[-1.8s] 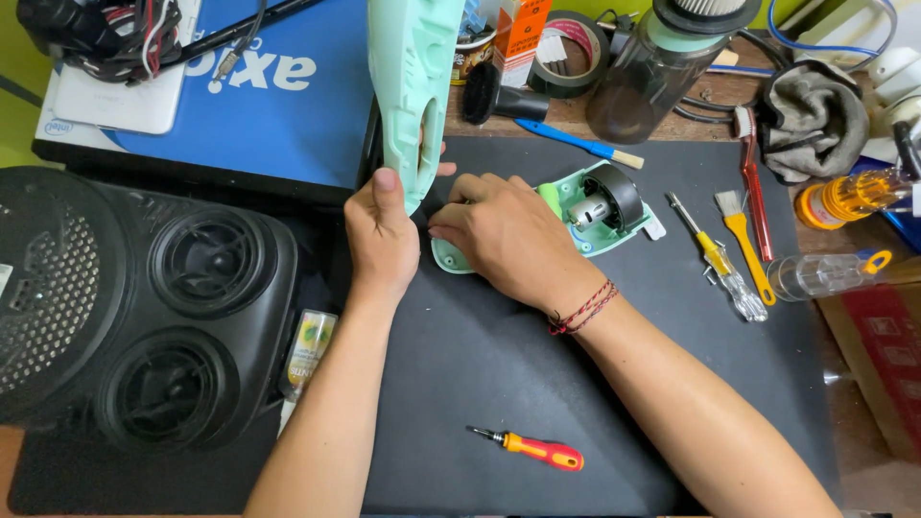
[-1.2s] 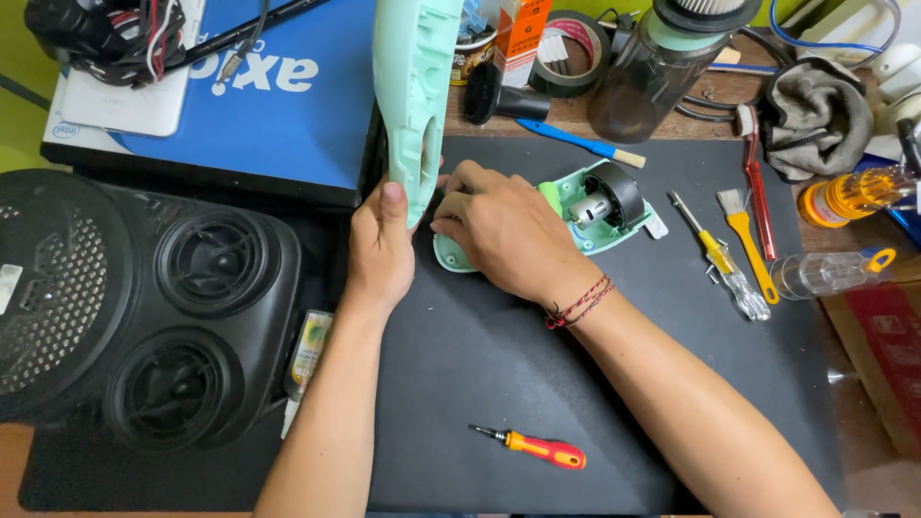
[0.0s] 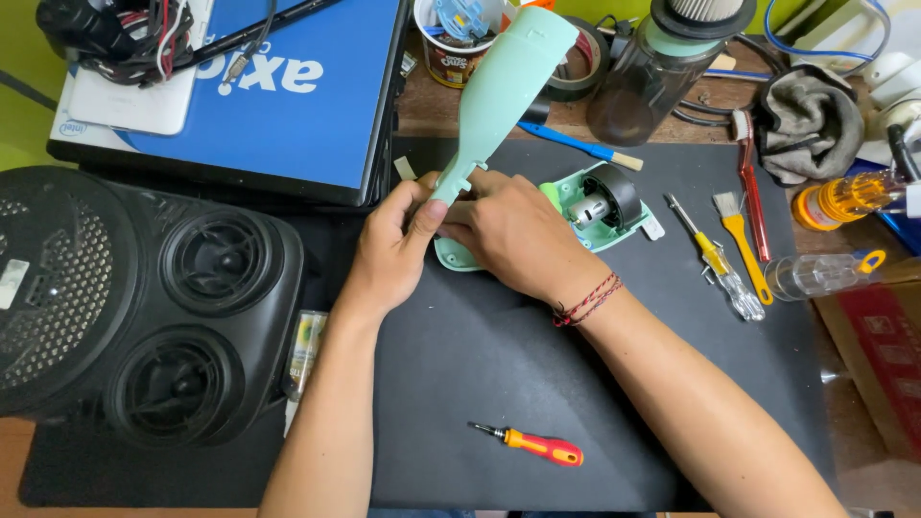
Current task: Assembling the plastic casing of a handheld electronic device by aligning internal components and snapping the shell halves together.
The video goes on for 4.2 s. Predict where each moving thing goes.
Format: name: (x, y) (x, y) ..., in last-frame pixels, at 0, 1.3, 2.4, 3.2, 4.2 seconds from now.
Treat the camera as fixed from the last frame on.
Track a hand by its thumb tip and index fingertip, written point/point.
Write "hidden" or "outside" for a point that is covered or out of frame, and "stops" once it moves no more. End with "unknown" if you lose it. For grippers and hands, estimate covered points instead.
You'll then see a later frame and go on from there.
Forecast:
mint green casing half with logo: (492, 101) (467, 94) (551, 178) (548, 193) (551, 217)
mint green casing half with motor and battery: (550, 216) (550, 216) (541, 241) (541, 244) (547, 259)
left hand: (445, 198)/(444, 212) (426, 183)/(443, 195) (491, 242)/(449, 187) (496, 272)/(466, 184) (496, 269)/(476, 183)
right hand: (447, 228)/(452, 229) (448, 241)/(453, 233) (592, 215)/(601, 88) (592, 217)/(590, 115) (606, 257)/(591, 171)

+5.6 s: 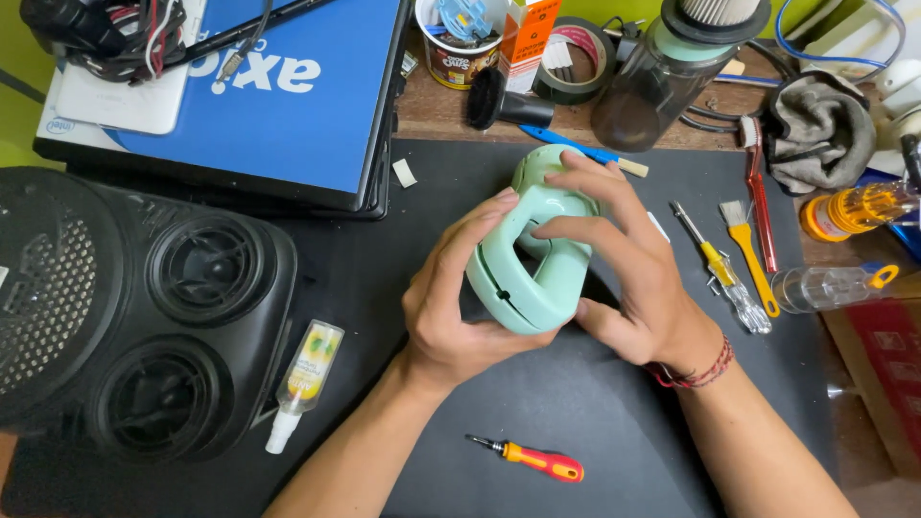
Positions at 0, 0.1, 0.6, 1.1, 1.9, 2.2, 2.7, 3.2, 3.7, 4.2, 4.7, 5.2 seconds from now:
mint green casing half with logo: (554, 230) (550, 226) (520, 207) (533, 199) (546, 171) (556, 169) (558, 168) (556, 184) (543, 170) (530, 181) (533, 189) (539, 194)
mint green casing half with motor and battery: (507, 248) (504, 249) (478, 236) (492, 200) (519, 210) (529, 208) (532, 204) (540, 221) (533, 213) hidden hidden hidden
left hand: (565, 290)/(492, 217) (567, 296)/(491, 217) (529, 313)/(472, 223) (566, 301)/(513, 221) (539, 243)/(524, 193) (551, 258)/(541, 206) (549, 259)/(542, 210) (500, 217)/(484, 167) (474, 169)/(454, 130) (459, 188)/(430, 161) (462, 193)/(429, 143) (457, 195)/(437, 150)
right hand: (568, 297)/(538, 239) (581, 323)/(546, 264) (520, 328)/(498, 285) (556, 310)/(543, 287) (604, 275)/(581, 205) (607, 269)/(576, 209) (605, 282)/(585, 218) (648, 254)/(630, 256) (646, 239)/(624, 230) (585, 256)/(605, 234) (588, 255)/(593, 166) (598, 257)/(602, 162)

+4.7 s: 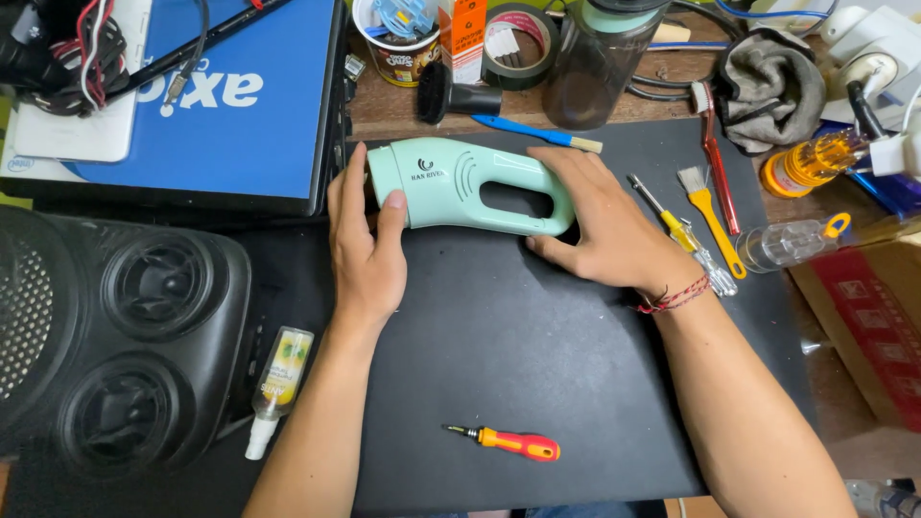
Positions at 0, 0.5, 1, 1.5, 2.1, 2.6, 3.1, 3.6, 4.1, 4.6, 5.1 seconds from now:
mint green casing half with logo: (466, 183) (472, 188) (470, 188) (473, 190) (483, 183) (506, 170) stops
mint green casing half with motor and battery: hidden hidden hidden hidden (486, 228) (508, 220) (520, 213) (528, 211) (526, 213) (523, 211) (518, 216)
left hand: (394, 195)/(359, 149) (388, 197)/(369, 155) (394, 201)/(359, 151) (453, 237)/(376, 147) (517, 246)/(493, 163) (549, 247)/(534, 133) (555, 248)/(533, 127) (552, 245)/(532, 126) (543, 252)/(537, 134) (541, 250)/(528, 129) (547, 259)/(538, 126)
right hand: (530, 243)/(524, 154) (539, 244)/(532, 148) (531, 250)/(530, 141) (538, 244)/(534, 153) (543, 245)/(541, 154) (552, 232)/(577, 125) (557, 227)/(581, 116) (563, 225)/(591, 103) (582, 236)/(642, 147) (582, 227)/(632, 150) (591, 232)/(609, 141)

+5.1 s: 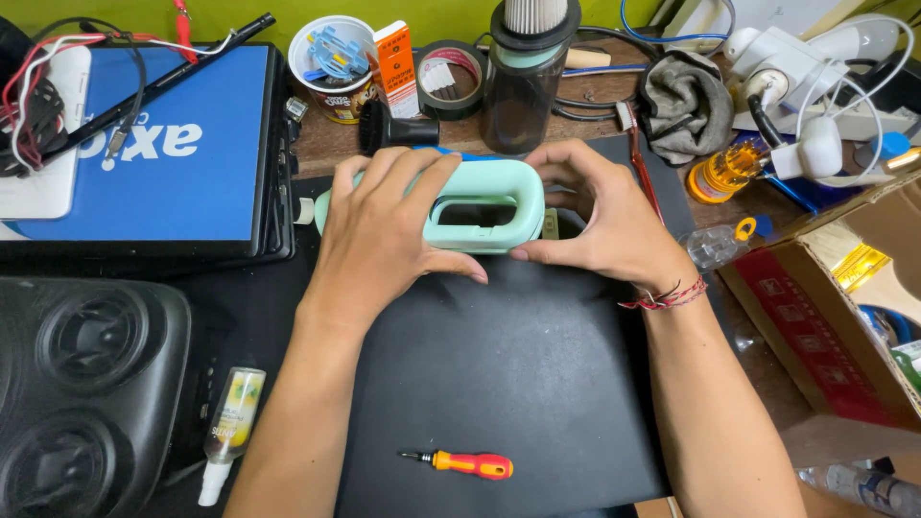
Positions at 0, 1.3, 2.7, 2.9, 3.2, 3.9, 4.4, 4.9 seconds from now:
mint green casing half with logo: (436, 199) (423, 210) (426, 198) (429, 198) (430, 199) (426, 207) (412, 212) (406, 220)
left hand: (482, 282)/(456, 161) (470, 262)/(451, 169) (471, 264)/(457, 161) (480, 265)/(458, 162) (489, 254)/(459, 162) (448, 265)/(457, 185) (441, 273)/(444, 187) (461, 265)/(437, 193)
right hand: (513, 256)/(520, 170) (512, 222)/(507, 220) (526, 225)/(577, 207) (530, 223)/(581, 203) (534, 221)/(578, 202) (529, 226)/(577, 209) (519, 230)/(565, 218) (521, 233)/(550, 212)

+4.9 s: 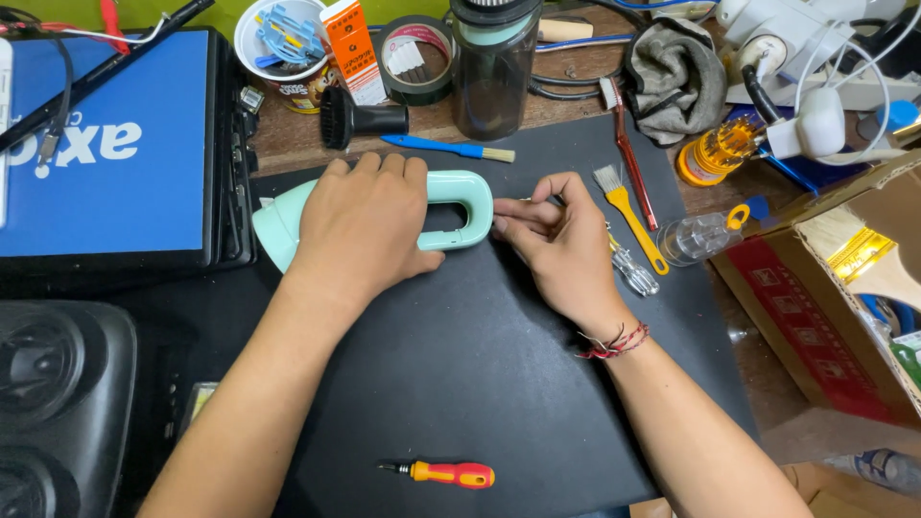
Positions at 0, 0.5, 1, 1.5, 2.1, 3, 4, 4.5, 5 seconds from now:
mint green casing half with logo: (374, 213) (368, 222) (422, 285) (450, 292) (448, 288) (441, 285) (385, 237) (376, 227) (365, 219)
left hand: (436, 258)/(407, 182) (449, 259)/(392, 186) (447, 203)/(413, 237) (441, 209)/(450, 214) (440, 207)/(460, 215) (431, 204)/(453, 223) (337, 167)/(365, 189) (308, 188)/(327, 171) (282, 207)/(271, 169)
right hand: (497, 223)/(528, 199) (468, 236)/(478, 201) (503, 209)/(490, 175) (502, 196)/(491, 173) (504, 192)/(491, 171) (494, 201)/(487, 174) (398, 348)/(397, 229) (409, 314)/(409, 216) (403, 312)/(421, 206)

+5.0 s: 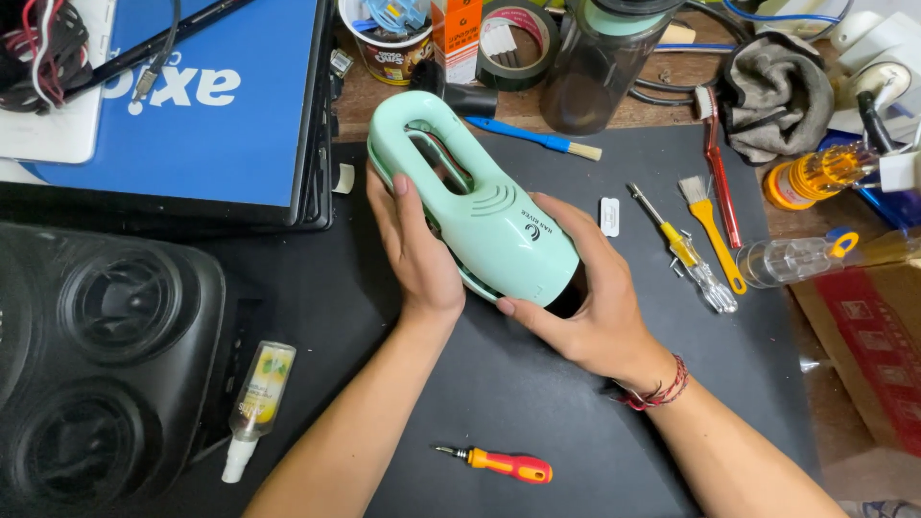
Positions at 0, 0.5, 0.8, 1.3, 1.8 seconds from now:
left hand: (396, 181)/(377, 140) (423, 178)/(386, 132) (435, 181)/(388, 138) (362, 165)/(425, 126) (356, 168)/(421, 132)

